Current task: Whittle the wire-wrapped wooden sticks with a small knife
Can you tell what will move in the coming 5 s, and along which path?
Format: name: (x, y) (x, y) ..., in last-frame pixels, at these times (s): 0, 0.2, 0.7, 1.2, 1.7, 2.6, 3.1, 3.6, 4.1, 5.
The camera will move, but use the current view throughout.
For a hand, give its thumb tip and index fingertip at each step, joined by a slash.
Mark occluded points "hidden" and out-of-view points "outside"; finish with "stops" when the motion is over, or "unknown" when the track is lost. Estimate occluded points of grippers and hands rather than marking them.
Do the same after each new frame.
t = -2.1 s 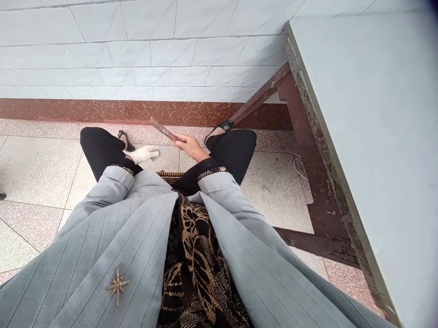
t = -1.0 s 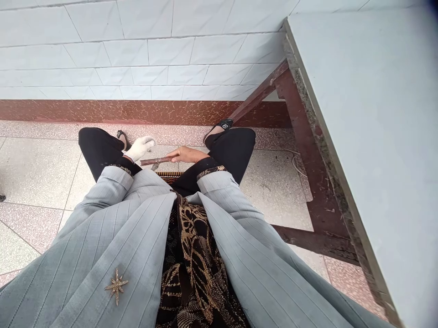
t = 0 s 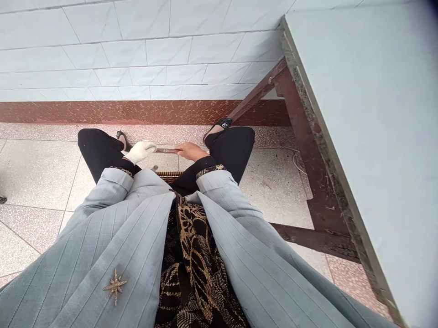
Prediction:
wire-wrapped wooden stick: (172, 150) (166, 160) (174, 131) (167, 156) (171, 137) (163, 147) (169, 117) (194, 121) (188, 130) (190, 126)
left hand: (153, 149)/(156, 152) (152, 148)/(155, 150) (154, 149)/(157, 151) (153, 148)/(155, 150) (157, 154)/(159, 156) (158, 145)/(155, 148) (161, 145)/(161, 149) (170, 154)/(174, 158) (171, 154)/(168, 156) (174, 160)/(175, 163)
right hand: (178, 154)/(173, 153) (175, 161)/(168, 160) (180, 140)/(175, 133) (176, 158)/(168, 156) (178, 144)/(174, 138) (171, 152)/(163, 147) (177, 128)/(171, 121) (203, 133)/(193, 129) (198, 139)/(190, 132) (203, 133)/(193, 126)

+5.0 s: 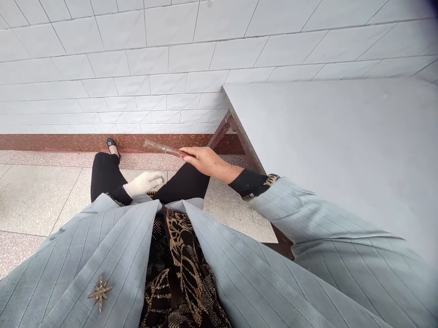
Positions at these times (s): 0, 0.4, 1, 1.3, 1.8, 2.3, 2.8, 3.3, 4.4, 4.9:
wire-wrapped wooden stick: (173, 152) (177, 158) (174, 143) (178, 142) (175, 166) (168, 153) (176, 144) (172, 162) (172, 148) (166, 177)
left hand: (162, 179)/(163, 183) (158, 172)/(158, 173) (161, 176)/(162, 181) (160, 185)/(162, 190) (147, 156)/(149, 157) (157, 167)/(160, 171) (156, 174)/(161, 175) (149, 167)/(151, 168) (150, 173)/(153, 175) (150, 162)/(153, 166)
right hand: (183, 158)/(175, 152) (186, 162)/(182, 158) (183, 154)/(175, 145) (189, 150)/(182, 143) (185, 166)/(179, 163) (182, 161)/(172, 152) (191, 154)/(187, 143) (189, 167)/(186, 164) (189, 155)/(189, 147) (183, 176)/(179, 173)

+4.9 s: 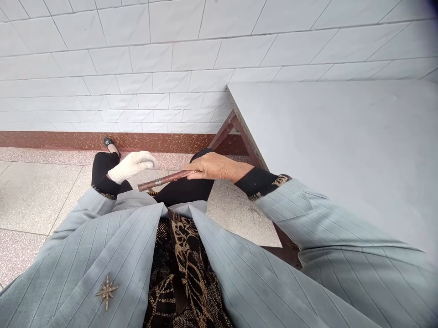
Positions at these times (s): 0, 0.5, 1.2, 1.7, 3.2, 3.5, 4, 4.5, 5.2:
wire-wrapped wooden stick: (169, 179) (176, 129) (176, 165) (163, 182) (174, 130) (178, 138) (163, 176) (169, 143) (172, 164)
left hand: (153, 163)/(155, 167) (157, 175)/(159, 179) (141, 156)/(145, 157) (146, 152)/(147, 156) (155, 171)/(157, 175) (149, 169)/(152, 169) (140, 149)/(146, 152) (151, 171)/(154, 176) (149, 158)/(151, 159)
right hand: (187, 177)/(182, 174) (193, 149)/(185, 139) (194, 166)/(189, 162) (185, 180)/(175, 175) (192, 147)/(186, 140) (194, 150)/(190, 144) (185, 177)/(177, 171) (188, 154)/(183, 145) (189, 168)/(184, 163)

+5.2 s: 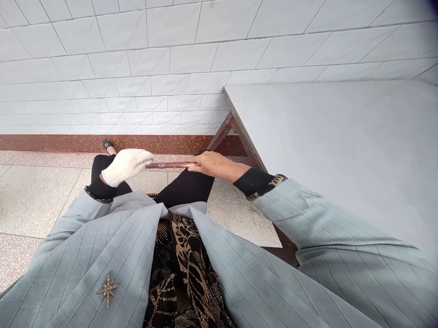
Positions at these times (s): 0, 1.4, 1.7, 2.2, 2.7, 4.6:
wire-wrapped wooden stick: (172, 165) (172, 163) (166, 181) (170, 144) (172, 163) (168, 146)
left hand: (149, 159)/(151, 160) (148, 164)/(150, 165) (149, 152)/(154, 155) (156, 172)/(157, 177) (155, 170)/(153, 175) (151, 165)/(153, 169)
right hand: (189, 169)/(184, 164) (189, 168)/(183, 164) (186, 181)/(178, 179) (188, 155)/(183, 147) (189, 166)/(184, 161) (187, 159)/(178, 153)

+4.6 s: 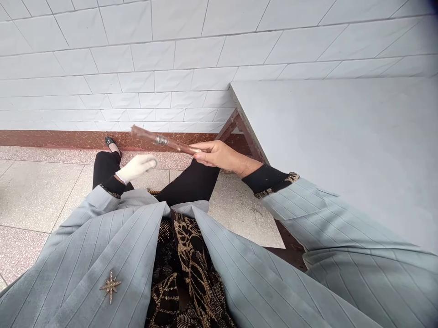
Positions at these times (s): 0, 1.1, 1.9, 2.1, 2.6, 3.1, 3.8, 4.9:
wire-wrapped wooden stick: (171, 144) (170, 154) (177, 165) (174, 177) (175, 139) (176, 162) (180, 128) (172, 186)
right hand: (191, 157)/(181, 151) (190, 163)/(181, 160) (195, 168)/(189, 165) (194, 177)/(188, 176) (190, 150)/(185, 148) (192, 165)/(187, 164) (194, 143)/(190, 141) (194, 184)/(187, 182)

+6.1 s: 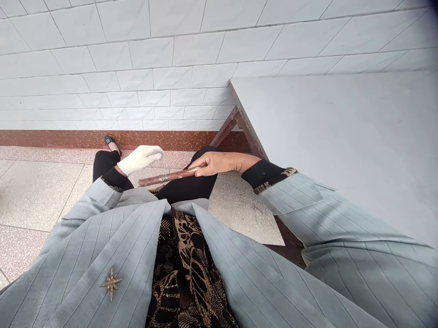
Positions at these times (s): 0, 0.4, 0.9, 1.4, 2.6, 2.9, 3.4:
wire-wrapped wooden stick: (171, 176) (177, 133) (178, 163) (169, 166) (173, 181) (174, 133) (178, 149)
left hand: (160, 156)/(161, 159) (161, 166)/(163, 171) (161, 166)/(160, 170) (161, 158)/(161, 162) (162, 164)/(162, 168) (163, 165)/(163, 171) (160, 165)/(160, 169)
right hand: (195, 177)/(187, 175) (192, 146)/(188, 147) (196, 164)/(194, 164) (193, 171)/(186, 172) (193, 178)/(188, 177) (191, 148)/(184, 144) (195, 155)/(191, 151)

